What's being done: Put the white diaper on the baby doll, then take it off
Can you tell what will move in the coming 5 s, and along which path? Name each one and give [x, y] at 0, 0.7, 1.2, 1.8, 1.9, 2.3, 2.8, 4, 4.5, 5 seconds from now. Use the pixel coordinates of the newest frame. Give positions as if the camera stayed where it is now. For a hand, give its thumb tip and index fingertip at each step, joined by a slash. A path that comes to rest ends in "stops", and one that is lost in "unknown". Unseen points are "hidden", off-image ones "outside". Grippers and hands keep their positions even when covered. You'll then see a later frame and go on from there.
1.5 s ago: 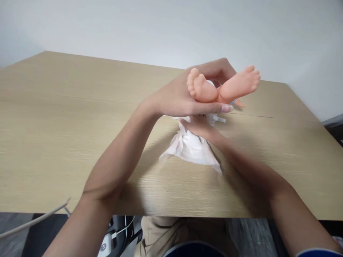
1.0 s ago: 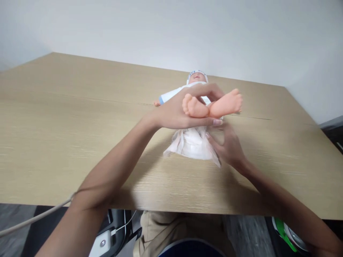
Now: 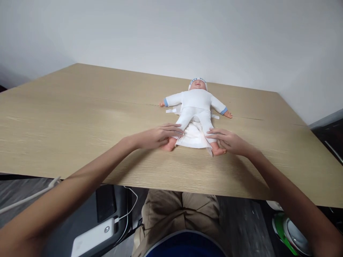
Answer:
white diaper: [193, 133] [196, 117] [195, 111] [194, 122] [196, 124] [195, 124] [194, 123] [193, 122] [191, 121] [191, 119]
left hand: [170, 139]/[184, 139] [186, 106]/[187, 107] [192, 95]/[188, 103] [192, 97]/[190, 97] [205, 105]/[203, 103] [209, 120]/[207, 114] [208, 121]/[207, 112] [171, 118]/[167, 122] [173, 107]/[168, 116] [186, 107]/[180, 114]
right hand: [219, 139]/[206, 139] [210, 110]/[209, 113] [205, 104]/[202, 107] [212, 122]/[215, 123] [212, 123]/[215, 126] [212, 127]/[219, 133] [200, 108]/[208, 116] [182, 109]/[180, 101] [177, 115]/[184, 117] [191, 103]/[195, 110]

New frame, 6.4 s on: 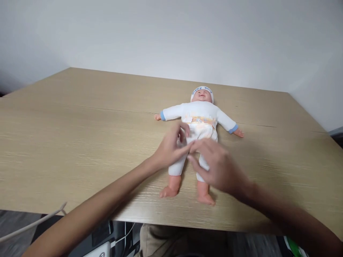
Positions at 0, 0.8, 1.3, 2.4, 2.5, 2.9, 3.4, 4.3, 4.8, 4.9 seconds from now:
white diaper: [200, 129] [198, 134] [199, 134] [198, 135] [197, 135] [196, 136] stops
left hand: [196, 141]/[190, 139] [192, 148]/[185, 152] [190, 149]/[187, 148] [191, 148]/[181, 139] [190, 148]/[180, 139] [193, 148]/[186, 144] [192, 149]/[184, 144] [192, 144]/[190, 144] [194, 145]/[190, 148] [196, 148]/[191, 150]
right hand: [186, 164]/[190, 166] [202, 154]/[202, 152] [198, 159]/[199, 150] [199, 161]/[198, 151] [198, 163]/[198, 150] [200, 156]/[205, 147] [206, 152]/[205, 152] [204, 150]/[207, 151] [205, 147]/[208, 154] [204, 148]/[208, 155]

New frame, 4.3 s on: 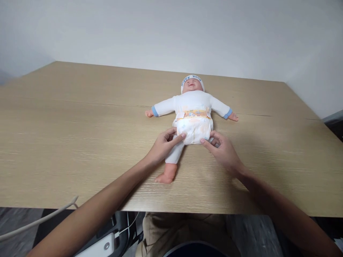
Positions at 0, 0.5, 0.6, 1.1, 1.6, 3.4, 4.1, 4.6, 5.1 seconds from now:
baby doll in white outfit: [193, 113] [193, 113] [193, 113] [193, 113] [193, 113] outside outside stops
white diaper: [193, 128] [194, 128] [193, 129] [194, 128] [194, 129] outside outside outside outside
left hand: [188, 134]/[187, 135] [190, 135]/[187, 139] [192, 138]/[188, 141] [191, 134]/[190, 138] [188, 139]/[184, 134] outside outside outside outside
right hand: [201, 140]/[204, 142] [201, 138]/[205, 145] [200, 139]/[205, 145] [200, 139]/[204, 143] [203, 146]/[206, 139] outside/[219, 253] outside [234, 247]/[231, 243] [232, 246]/[230, 248]

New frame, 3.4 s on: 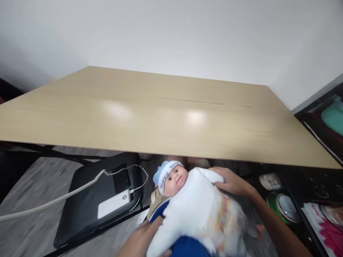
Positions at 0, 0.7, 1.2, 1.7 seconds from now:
baby doll in white outfit: [201, 211] [208, 203] stops
white diaper: [228, 223] [225, 211] [223, 205] [220, 206]
left hand: [169, 253]/[176, 216] [210, 220]/[219, 204] [213, 203]/[212, 200] [197, 247]/[198, 244]
right hand: [212, 182]/[204, 176] [218, 194]/[210, 185] [216, 182]/[215, 184] [215, 183]/[215, 188]

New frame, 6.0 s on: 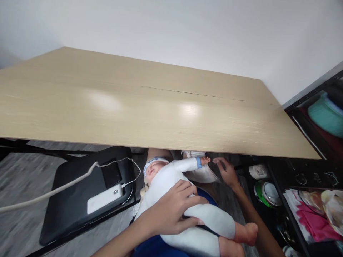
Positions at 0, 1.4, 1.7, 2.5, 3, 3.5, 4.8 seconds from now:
baby doll in white outfit: [180, 200] [178, 210] [188, 165] [188, 110] [186, 96] [187, 92] [189, 86]
white diaper: [197, 166] hidden hidden hidden hidden hidden [195, 179]
left hand: [205, 226]/[207, 205] [145, 209]/[139, 186] [162, 154]/[160, 133] [172, 101]/[167, 95] [173, 89]/[167, 85] [168, 86]/[162, 82] unknown
right hand: [215, 161]/[210, 162] [192, 170]/[184, 159] [208, 139]/[209, 137] [204, 104]/[208, 99] [202, 94]/[208, 91] [210, 96]/[212, 92] unknown

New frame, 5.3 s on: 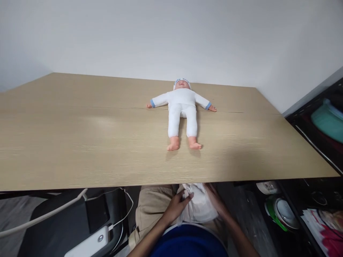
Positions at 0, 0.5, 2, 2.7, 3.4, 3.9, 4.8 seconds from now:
baby doll in white outfit: [182, 104] [182, 104] [182, 104] [183, 104] [185, 94] [188, 93] [181, 96]
white diaper: [197, 202] [189, 225] [182, 175] [180, 178] [185, 171] [182, 138] [178, 131]
left hand: [196, 193]/[194, 195] outside/[180, 250] [163, 155]/[176, 144] [192, 141]/[197, 139] [188, 107]/[191, 98] [185, 103]/[188, 93] [191, 104]/[191, 96]
right hand: [203, 183]/[199, 185] outside/[207, 242] [170, 175]/[173, 157] [169, 177]/[171, 158] [166, 144]/[171, 131] [168, 117]/[173, 110] [191, 127]/[188, 122]

